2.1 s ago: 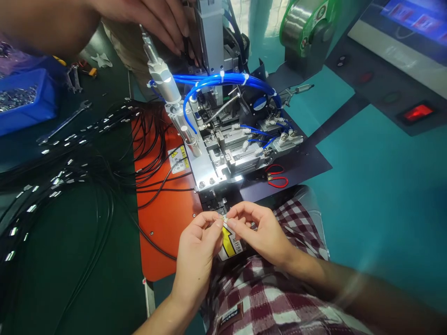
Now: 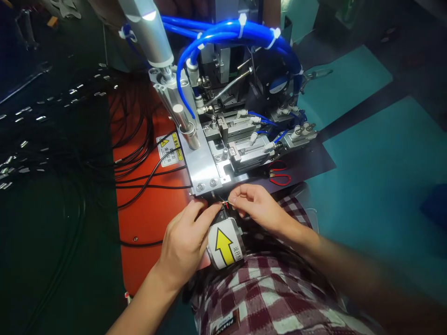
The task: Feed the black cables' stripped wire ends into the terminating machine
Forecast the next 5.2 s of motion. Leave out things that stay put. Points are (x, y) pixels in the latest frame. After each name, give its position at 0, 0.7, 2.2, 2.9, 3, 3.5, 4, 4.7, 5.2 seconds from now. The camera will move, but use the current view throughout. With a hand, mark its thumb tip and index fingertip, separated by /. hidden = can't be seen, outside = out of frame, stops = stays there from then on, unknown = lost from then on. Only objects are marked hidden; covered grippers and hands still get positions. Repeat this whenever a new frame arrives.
right hand: (227, 199)/(233, 204) (231, 199)/(232, 205) (227, 198)/(229, 204) (222, 198)/(223, 202) (223, 198)/(224, 202) (229, 197)/(231, 206) (230, 204)/(229, 210) (227, 195)/(229, 201) (225, 194)/(228, 204)

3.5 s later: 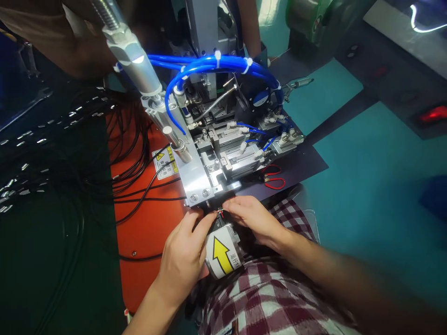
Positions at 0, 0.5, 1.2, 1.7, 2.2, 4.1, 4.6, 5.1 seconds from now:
black cable with stripped end: (131, 259) (133, 256) (130, 259) (128, 260) (127, 262) (139, 270) stops
black cable with stripped end: hidden hidden hidden hidden hidden (17, 331) (88, 296) (105, 329)
left hand: (205, 228)/(215, 215) (207, 226)/(217, 214) (207, 227)/(215, 213) (202, 230)/(214, 214) (204, 232)/(216, 214) outside (91, 297)/(110, 256) unknown

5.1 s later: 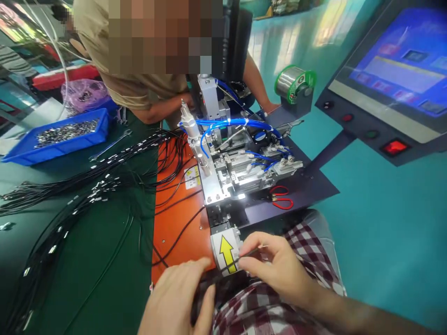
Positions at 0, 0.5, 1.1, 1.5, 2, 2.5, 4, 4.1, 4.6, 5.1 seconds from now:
black cable with stripped end: (159, 258) (170, 256) (172, 252) (171, 253) (171, 252) (172, 250) (171, 255) stops
right hand: (239, 264)/(241, 260) (243, 240)/(242, 238) (247, 219)/(245, 229) (243, 220)/(244, 230) (240, 227)/(243, 231) (237, 227)/(238, 232) (240, 236)/(237, 237) (239, 232)/(239, 237) (238, 241)/(238, 247) (232, 238)/(237, 249)

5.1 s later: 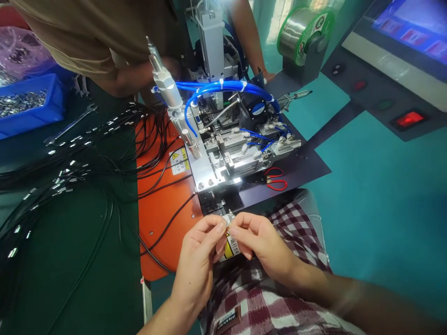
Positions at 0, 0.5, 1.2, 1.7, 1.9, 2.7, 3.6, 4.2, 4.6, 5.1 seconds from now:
left hand: (225, 222)/(227, 233) (231, 229)/(229, 232) (229, 227)/(228, 234) (230, 226)/(230, 232) (231, 226)/(230, 234) (230, 227)/(229, 235) (228, 229)/(227, 232) (231, 227)/(230, 235) (231, 229)/(229, 232) (218, 223)/(224, 217)
right hand: (227, 228)/(233, 239) (232, 232)/(237, 240) (230, 228)/(233, 231) (229, 229)/(235, 233) (231, 228)/(235, 231) (231, 228)/(234, 230) (233, 229)/(236, 234) (234, 229)/(233, 229) (232, 227)/(239, 234) (235, 207)/(240, 213)

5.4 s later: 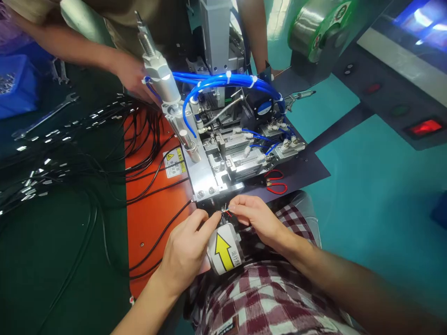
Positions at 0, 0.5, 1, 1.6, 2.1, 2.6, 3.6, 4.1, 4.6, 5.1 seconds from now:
black cable with stripped end: (138, 276) (140, 269) stops

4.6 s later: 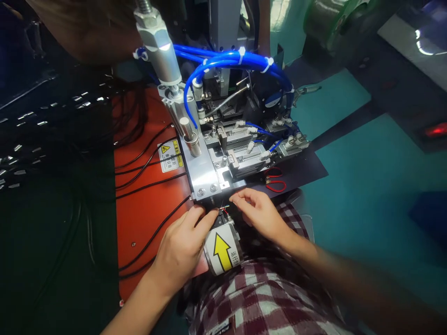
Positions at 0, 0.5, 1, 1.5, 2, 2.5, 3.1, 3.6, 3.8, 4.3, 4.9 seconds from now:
black cable with stripped end: (130, 274) (130, 273) (131, 272) (133, 271) (134, 272) (132, 274) (133, 274) (131, 274) (131, 274) (137, 271) (140, 266)

